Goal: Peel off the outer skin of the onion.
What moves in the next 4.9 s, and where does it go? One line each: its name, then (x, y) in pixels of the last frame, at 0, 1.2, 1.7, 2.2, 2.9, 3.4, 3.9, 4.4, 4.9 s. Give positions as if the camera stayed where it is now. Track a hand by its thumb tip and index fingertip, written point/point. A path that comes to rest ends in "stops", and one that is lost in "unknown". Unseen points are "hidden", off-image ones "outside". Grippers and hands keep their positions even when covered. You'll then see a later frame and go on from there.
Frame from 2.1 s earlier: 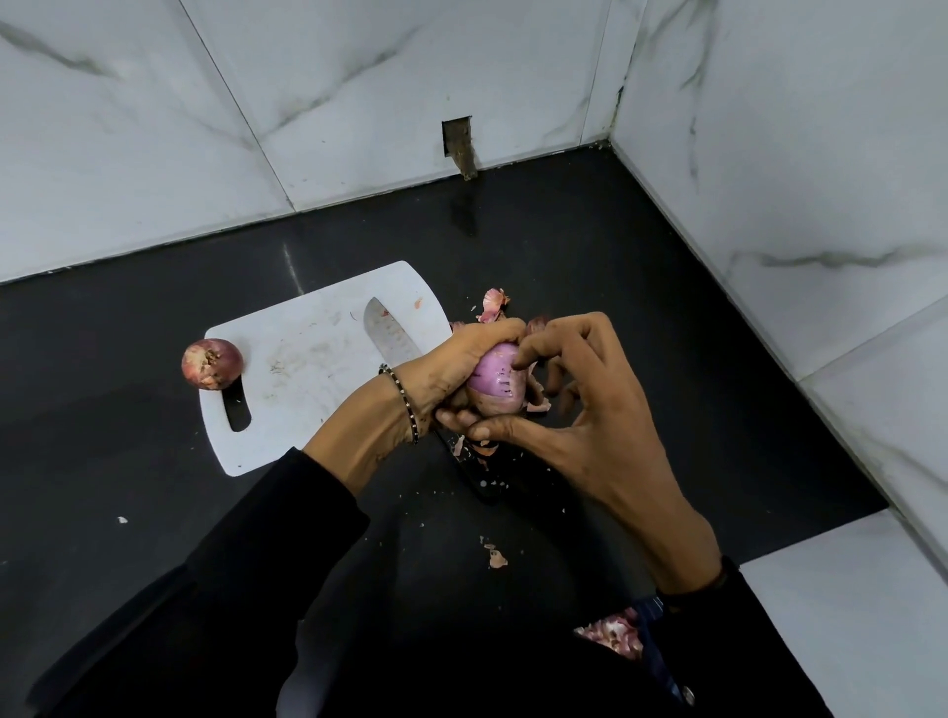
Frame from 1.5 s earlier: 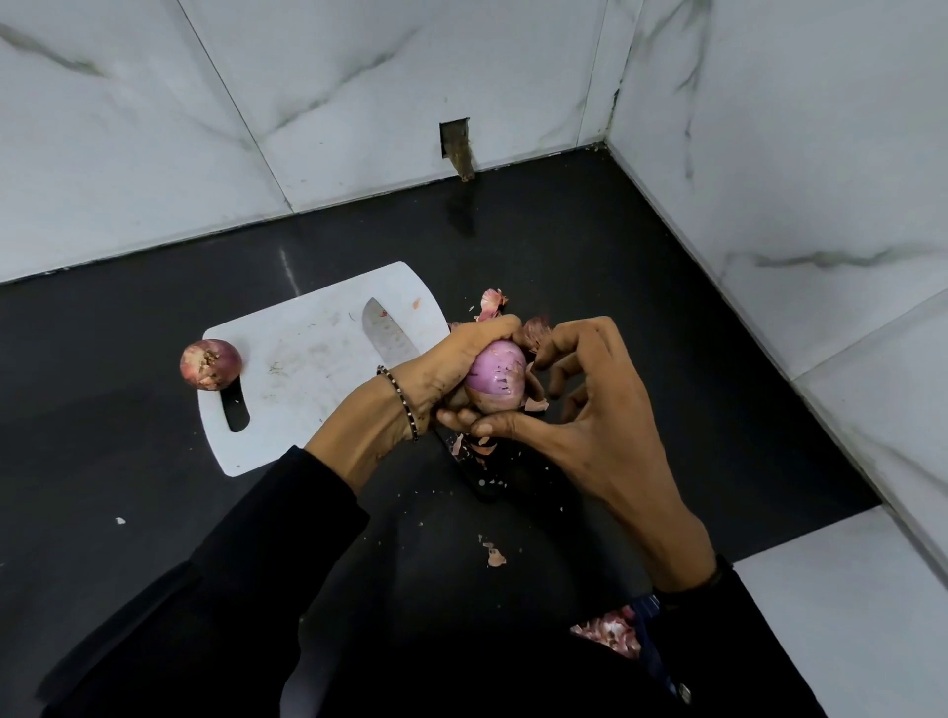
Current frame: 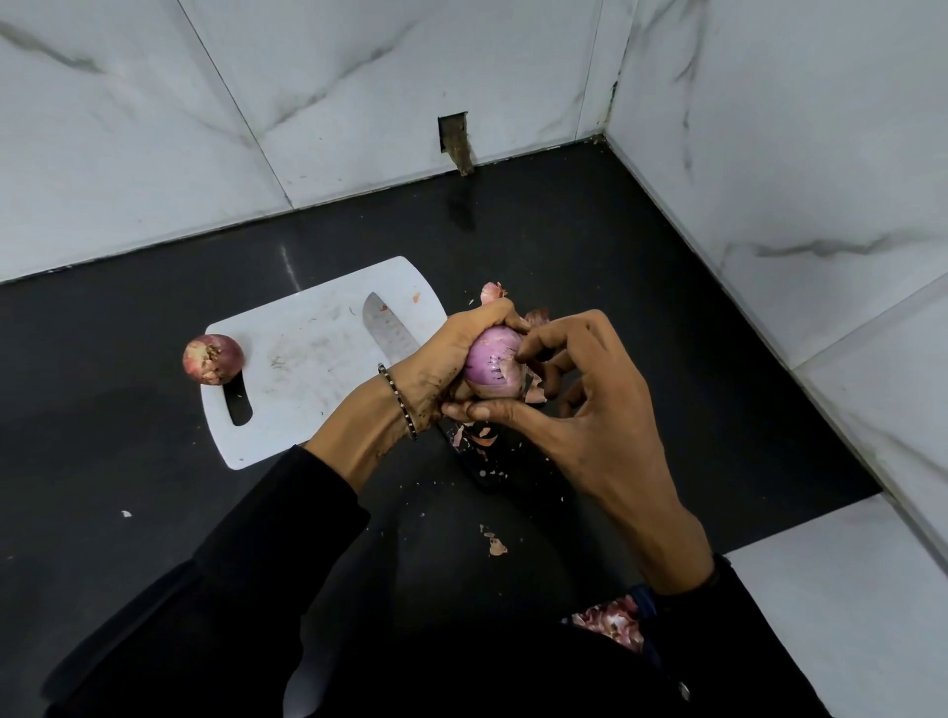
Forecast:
partly peeled purple onion: (495, 364) (486, 364) (516, 377) (530, 398) (504, 394) (487, 390) (510, 371) (506, 354) (496, 363)
left hand: (523, 313)/(542, 341) (510, 315)/(528, 380) (518, 315)/(532, 336) (539, 338)/(548, 350) (512, 338)/(532, 371) (479, 330)/(540, 337) (492, 308)/(549, 349) (462, 300)/(523, 331) (464, 309)/(515, 349)
right hand: (478, 406)/(519, 354) (533, 385)/(539, 376) (521, 315)/(516, 263) (585, 250)/(558, 236) (551, 292)/(538, 305) (592, 287)/(587, 279) (586, 272)/(558, 322) (529, 309)/(535, 320) (505, 358)/(525, 340)

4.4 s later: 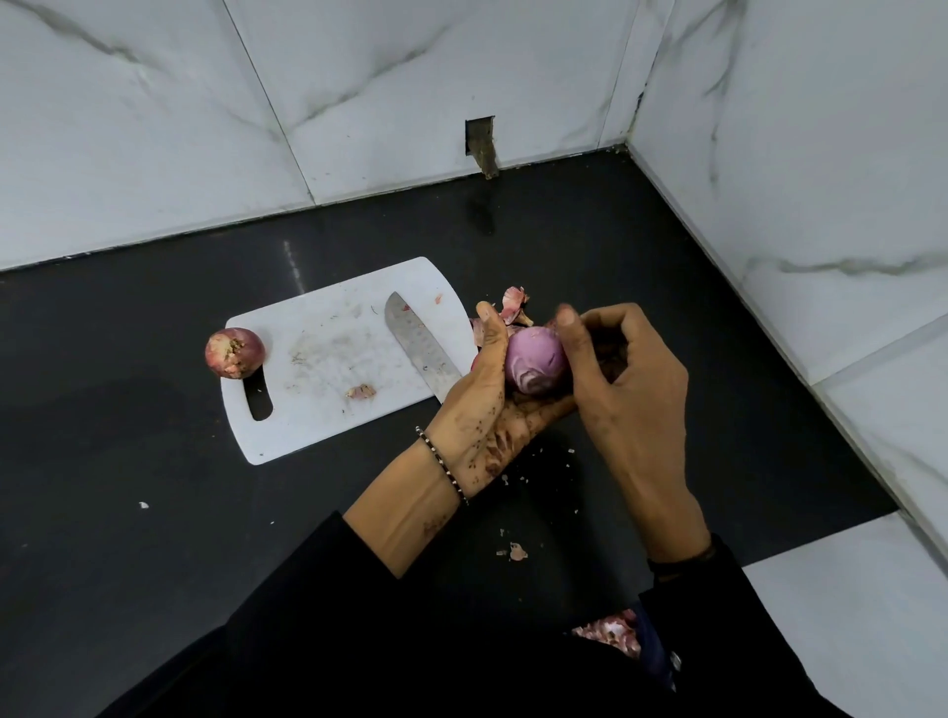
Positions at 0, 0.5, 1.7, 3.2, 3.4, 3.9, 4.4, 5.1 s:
partly peeled purple onion: (536, 360) (522, 369) (509, 372) (524, 372) (516, 366) (604, 200) stops
left hand: (497, 304)/(553, 337) (499, 314)/(546, 355) (517, 336)/(546, 397) (541, 314)/(544, 388) (529, 304)/(576, 370) (518, 363)/(541, 387) (521, 307)/(530, 332) (561, 215)/(559, 229)
right hand: (567, 316)/(571, 327) (542, 364)/(559, 347) (541, 418)/(560, 356) (531, 394)/(562, 368) (561, 378)/(563, 367) (554, 372)/(554, 370) (551, 315)/(548, 310) (577, 200)/(589, 188)

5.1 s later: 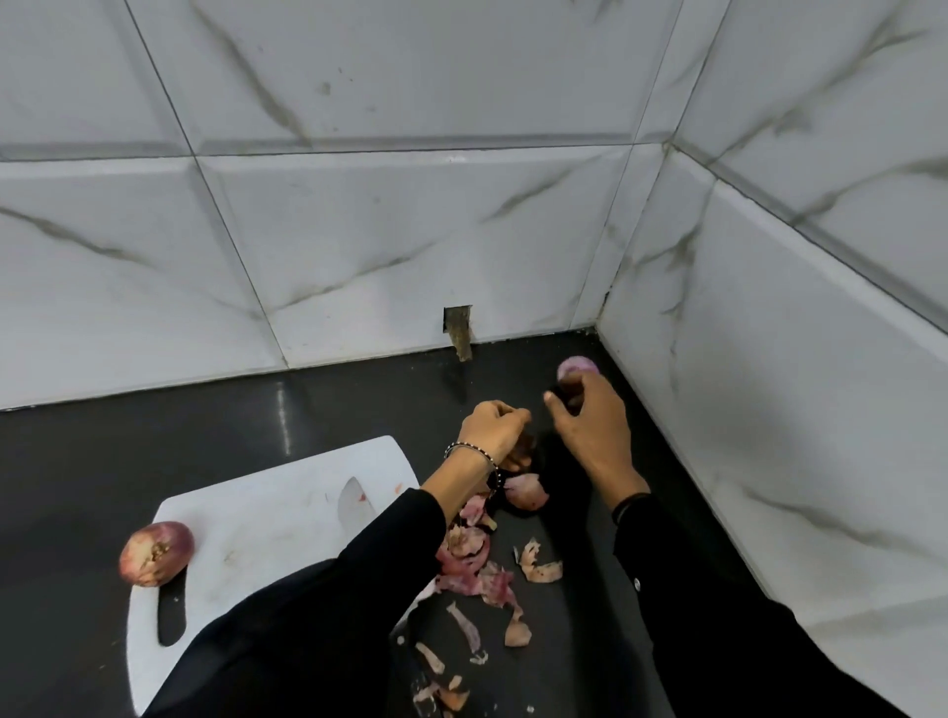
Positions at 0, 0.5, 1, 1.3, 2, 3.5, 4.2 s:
partly peeled purple onion: (578, 373) (589, 341) (560, 362) (535, 410) (481, 583) (456, 598) (470, 605)
left hand: (529, 413)/(527, 422) (518, 399)/(516, 407) (512, 408)/(512, 414) (499, 406)/(512, 446) (481, 553)/(519, 572) (446, 560)/(477, 631) (453, 568)/(497, 567)
right hand: (546, 396)/(558, 385) (571, 356)/(597, 331) (543, 370)/(580, 344) (509, 431)/(543, 386) (454, 675)/(504, 587) (462, 627)/(495, 618) (491, 614)/(502, 621)

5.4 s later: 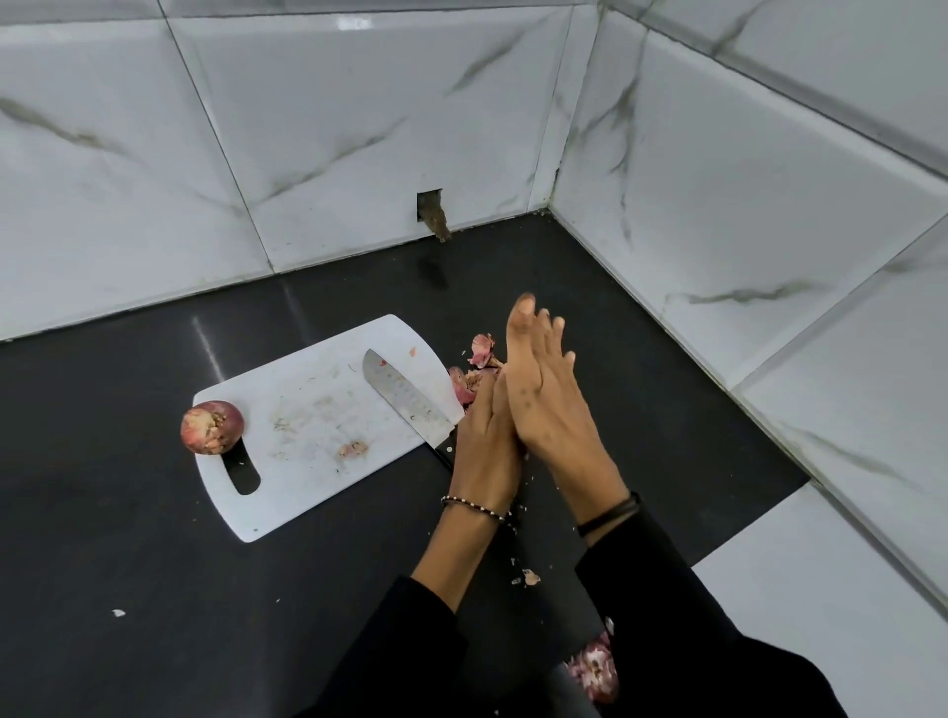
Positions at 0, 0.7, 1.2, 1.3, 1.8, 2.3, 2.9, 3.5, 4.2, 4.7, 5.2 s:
left hand: (516, 361)/(535, 374) (486, 356)/(534, 384) (471, 356)/(520, 374) (466, 354)/(521, 372) (470, 358)/(521, 373) (509, 349)/(546, 390) (522, 353)/(543, 399) (519, 358)/(547, 397) (512, 357)/(541, 401) (514, 360)/(535, 405) (507, 363)/(530, 390)
right hand: (526, 300)/(530, 290) (542, 332)/(533, 371) (578, 330)/(565, 363) (577, 334)/(560, 363) (604, 344)/(555, 362) (551, 390)/(553, 374) (500, 450)/(530, 399) (502, 452)/(544, 403) (506, 444)/(551, 411) (502, 447)/(531, 413) (499, 450)/(537, 405)

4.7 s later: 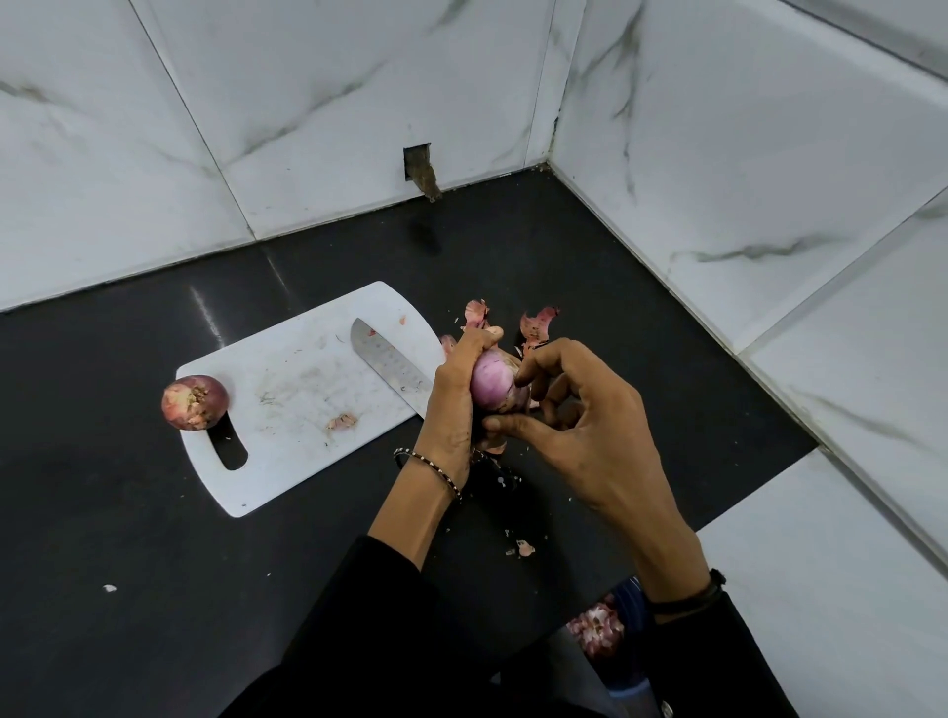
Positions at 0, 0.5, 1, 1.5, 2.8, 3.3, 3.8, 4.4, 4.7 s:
partly peeled purple onion: (498, 380) (496, 382) (499, 380) (496, 386) (481, 371) (488, 378) (493, 384) (503, 405) (512, 417)
right hand: (489, 419)/(519, 384) (485, 423)/(525, 375) (493, 424)/(528, 423) (487, 428)/(514, 383) (443, 408)/(506, 335) (473, 416)/(571, 318) (535, 402)/(536, 368) (533, 439)/(527, 414) (533, 447)/(539, 439)

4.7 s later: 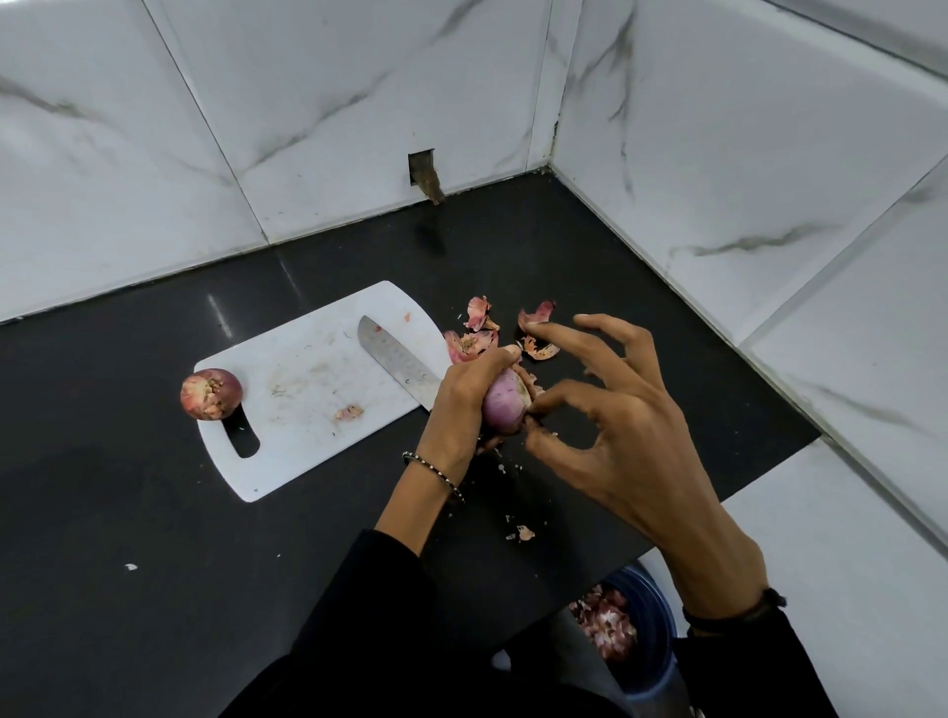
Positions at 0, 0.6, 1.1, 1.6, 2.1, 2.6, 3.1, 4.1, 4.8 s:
partly peeled purple onion: (507, 400) (503, 393) (479, 379) (489, 369) (509, 348) (500, 348) (504, 359) (511, 382) (514, 382)
left hand: (514, 351)/(527, 384) (510, 338)/(544, 396) (468, 330)/(510, 376) (478, 323)/(524, 367) (497, 297)/(545, 342) (490, 298)/(520, 365) (500, 309)/(530, 371) (512, 338)/(516, 394) (515, 335)/(525, 394)
right hand: (525, 425)/(532, 419) (573, 387)/(570, 378) (582, 386)/(578, 367) (555, 370)/(549, 355) (508, 378)/(530, 337) (495, 374)/(531, 369) (526, 367)/(529, 343) (501, 415)/(514, 372) (506, 413)/(524, 366)

